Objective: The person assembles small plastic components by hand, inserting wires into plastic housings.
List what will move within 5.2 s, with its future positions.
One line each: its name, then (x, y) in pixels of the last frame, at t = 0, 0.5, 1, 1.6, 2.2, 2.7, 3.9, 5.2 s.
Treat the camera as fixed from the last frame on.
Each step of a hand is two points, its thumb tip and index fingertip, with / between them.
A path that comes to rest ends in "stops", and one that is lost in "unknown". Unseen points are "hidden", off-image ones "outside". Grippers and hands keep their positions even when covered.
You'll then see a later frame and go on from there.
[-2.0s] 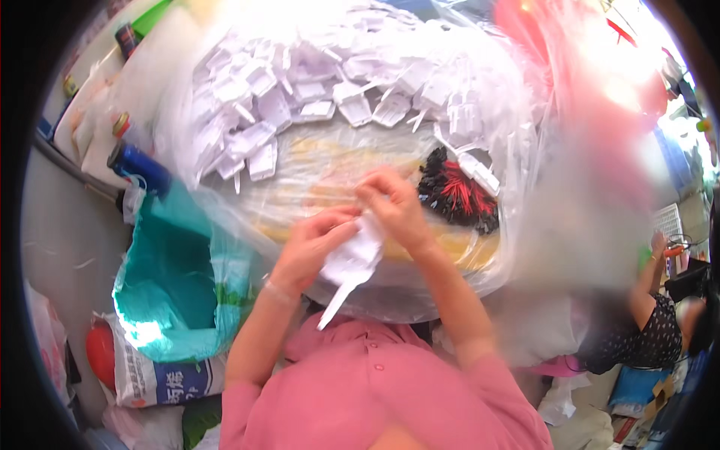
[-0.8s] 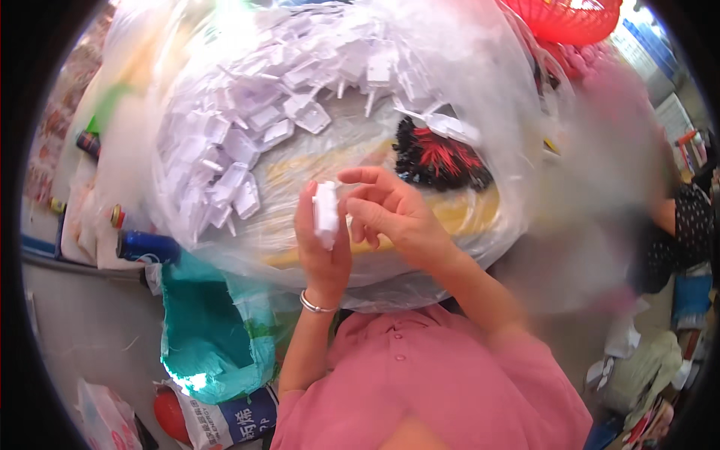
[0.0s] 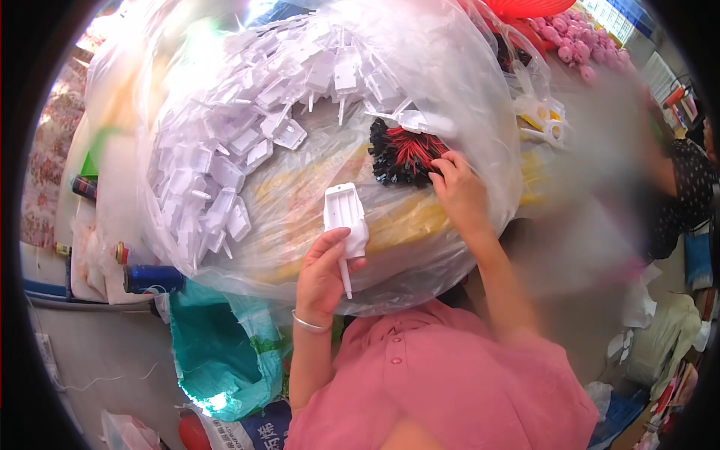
white plastic housing with stem: (344, 219) (341, 219) (380, 198) (355, 198) (343, 201) (347, 202) (330, 197) (349, 200)
red and black wire: hidden (439, 181) (388, 201) (379, 222) (373, 228) (375, 231) (346, 196) (379, 222)
left hand: (342, 246)/(343, 225) (339, 248)/(344, 233) (384, 227)/(392, 218) (363, 220)/(368, 216) (357, 227)/(360, 222) (364, 233)/(364, 227) (342, 230)/(318, 214) (338, 234)/(325, 217)
right hand: (435, 173)/(439, 167) (446, 193)/(449, 182) (419, 222)/(418, 213) (411, 235)/(410, 228) (377, 235)/(375, 221) (381, 236)/(383, 231) (353, 196)/(354, 199) (356, 194)/(357, 202)

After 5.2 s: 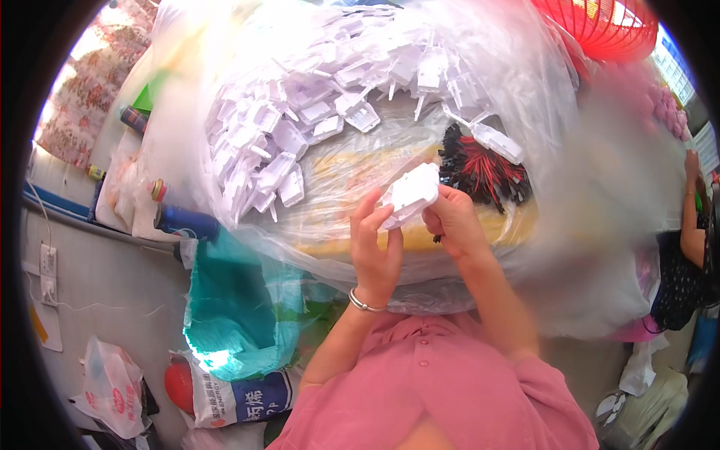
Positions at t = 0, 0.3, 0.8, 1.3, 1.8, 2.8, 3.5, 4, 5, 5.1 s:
white plastic housing with stem: (411, 195) (407, 195) (385, 189) (409, 191) (407, 195) (388, 197) (385, 194) (390, 196) (399, 197) (399, 198)
red and black wire: (436, 223) (431, 223) (405, 189) (407, 200) (412, 214) (414, 196) (407, 196) (409, 195) (411, 202) (411, 202)
left hand: (393, 225)/(387, 205) (392, 225)/(386, 208) (398, 222)/(377, 204) (401, 221)/(401, 201) (401, 217)/(404, 209) (394, 221)/(372, 193) (402, 223)/(371, 196) (406, 224)/(376, 199) (409, 228)/(385, 199) (409, 227)/(385, 199)
right hand: (420, 190)/(419, 198) (416, 193)/(415, 200) (408, 193)/(409, 193) (417, 200)/(414, 204) (414, 222)/(417, 217) (423, 204)/(426, 201) (415, 200)/(418, 199) (416, 198)/(421, 198) (416, 207)/(421, 207) (416, 208)/(421, 207)

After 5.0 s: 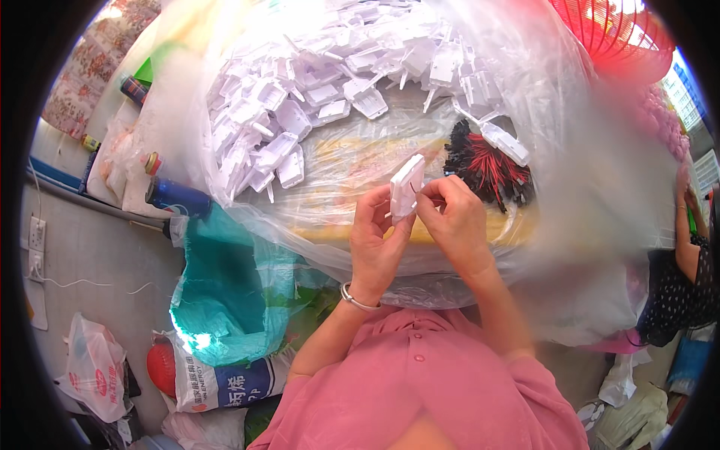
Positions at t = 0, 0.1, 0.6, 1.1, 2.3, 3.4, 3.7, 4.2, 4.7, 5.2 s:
white plastic housing with stem: (406, 187) (406, 187) (407, 186) (395, 188) (391, 186) (390, 189) (386, 191) (390, 187) (395, 192) (387, 192)
red and black wire: (417, 192) (417, 193) (420, 190) (416, 197) (419, 206) (421, 199) (408, 189) (403, 200) (409, 211) (413, 197)
left hand: (414, 218)/(392, 187) (414, 218)/(392, 187) (413, 217)/(394, 187) (405, 206)/(409, 198) (410, 209)/(410, 202) (388, 204)/(362, 164) (386, 207)/(351, 163) (390, 204)/(395, 196) (398, 212)/(402, 209) (377, 205)/(351, 166)
right hand: (422, 198)/(427, 198) (422, 199)/(427, 198) (426, 195)/(429, 194) (421, 202)/(422, 201) (419, 212)/(422, 200) (432, 204)/(434, 202) (418, 197)/(420, 194) (411, 206)/(414, 201) (417, 217)/(417, 208) (423, 203)/(426, 200)

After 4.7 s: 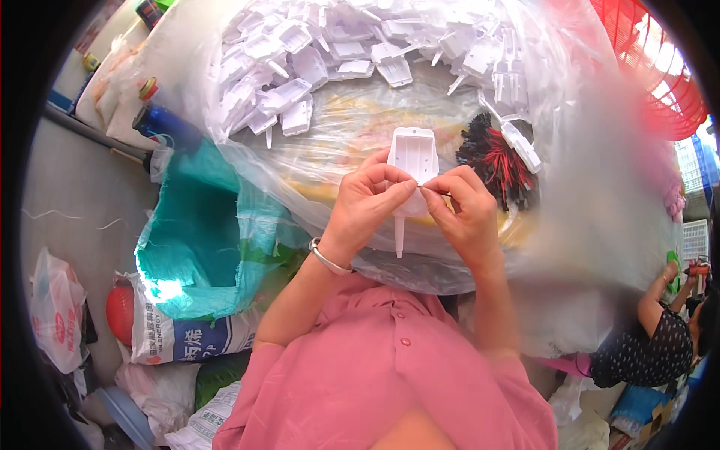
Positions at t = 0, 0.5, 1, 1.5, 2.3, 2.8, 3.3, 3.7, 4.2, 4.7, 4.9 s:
white plastic housing with stem: (412, 164) (404, 162) (404, 158) (409, 158) (411, 159) (413, 159) (414, 157) (414, 157) (414, 158) (439, 171) (439, 173)
red and black wire: (422, 187) (429, 174) (422, 165) (422, 163) (424, 162) (424, 162) (424, 162) (423, 163) (422, 163) (434, 161) (439, 161)
left hand: (410, 186)/(414, 183) (391, 172)/(371, 127) (402, 177)/(380, 129) (409, 181)/(390, 132) (411, 185)/(392, 134) stops
right hand: (428, 195)/(431, 186) (437, 182)/(442, 180) (427, 171)/(433, 172) (428, 169)/(432, 168) (434, 167)/(435, 166) (429, 170)/(434, 169) (429, 169)/(433, 167) (426, 167)/(432, 169) (429, 168)/(431, 165) (439, 165)/(451, 152) (435, 168)/(448, 154)

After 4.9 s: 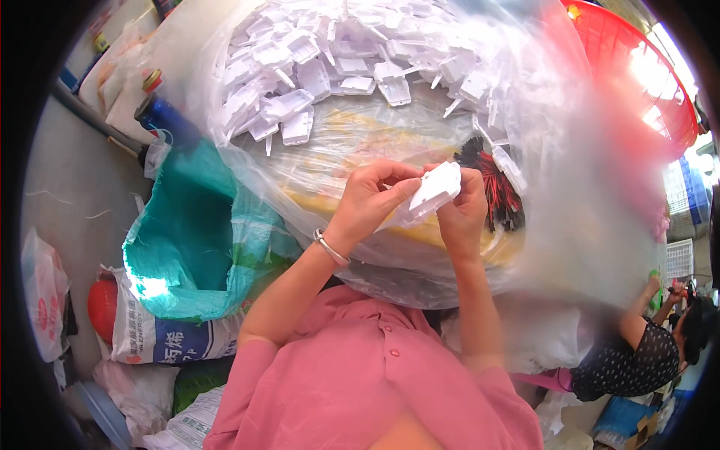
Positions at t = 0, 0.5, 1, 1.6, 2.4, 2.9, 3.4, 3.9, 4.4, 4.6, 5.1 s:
white plastic housing with stem: (433, 191) (423, 187) (413, 203) (408, 207) (418, 221) (419, 219) (415, 226) (416, 211) (416, 214) (415, 217) (410, 199)
red and black wire: (434, 180) (447, 179) (407, 171) (435, 174) (425, 179) (419, 182) (408, 192) (414, 190) stops
left hand: (413, 185)/(416, 172) (404, 176)/(404, 175) (392, 154)/(395, 153) (411, 197)/(415, 185) (416, 201)/(422, 196) (415, 196)/(414, 198) (417, 209)/(418, 206) (408, 192)/(410, 185) stops
right hand: (430, 186)/(443, 174) (438, 194)/(457, 164) (423, 209)/(429, 185) (423, 184)/(420, 178) (426, 195)/(425, 189) (423, 198)/(419, 184) (416, 195)/(414, 185) (421, 194)/(418, 189) (420, 199)/(415, 194) (421, 202)/(415, 197) (421, 197)/(421, 193)

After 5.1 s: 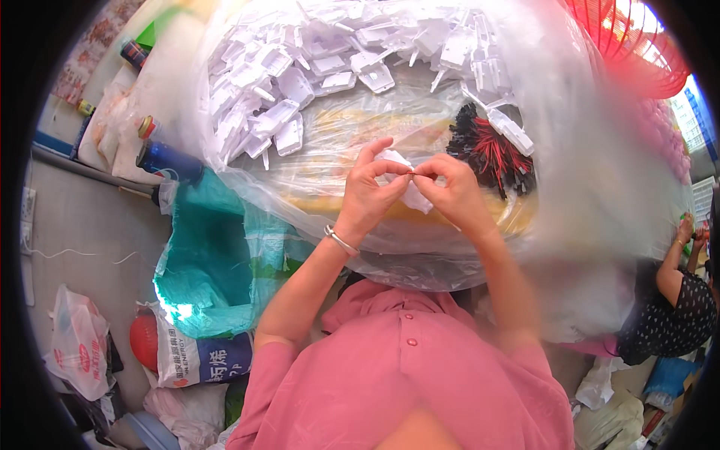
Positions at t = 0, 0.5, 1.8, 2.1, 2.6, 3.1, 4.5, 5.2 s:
white plastic housing with stem: (407, 183) (412, 192) (412, 195) (410, 201) (399, 201) (189, 260) hidden hidden
red and black wire: (412, 172) (406, 169) (407, 162) (407, 172) (398, 150) hidden hidden hidden
white plastic housing with stem: (289, 135) (289, 135) (289, 135) (289, 135) (289, 135) (290, 139) (392, 190) (436, 175)
red and black wire: hidden hidden hidden hidden hidden hidden (502, 186) (432, 182)
left hand: (406, 180)/(406, 169) (400, 174)/(405, 173) (398, 169)/(404, 168) (400, 170)/(411, 163) (391, 166)/(405, 166) (169, 255)/(171, 251) (373, 202)/(381, 174) (436, 195)/(443, 188)
right hand: (418, 179)/(418, 174) (417, 175)/(416, 170) (422, 165)/(415, 148) (416, 162)/(418, 158) (406, 134)/(409, 130) (291, 144)/(290, 124) (500, 195)/(508, 191) (451, 201)/(454, 190)

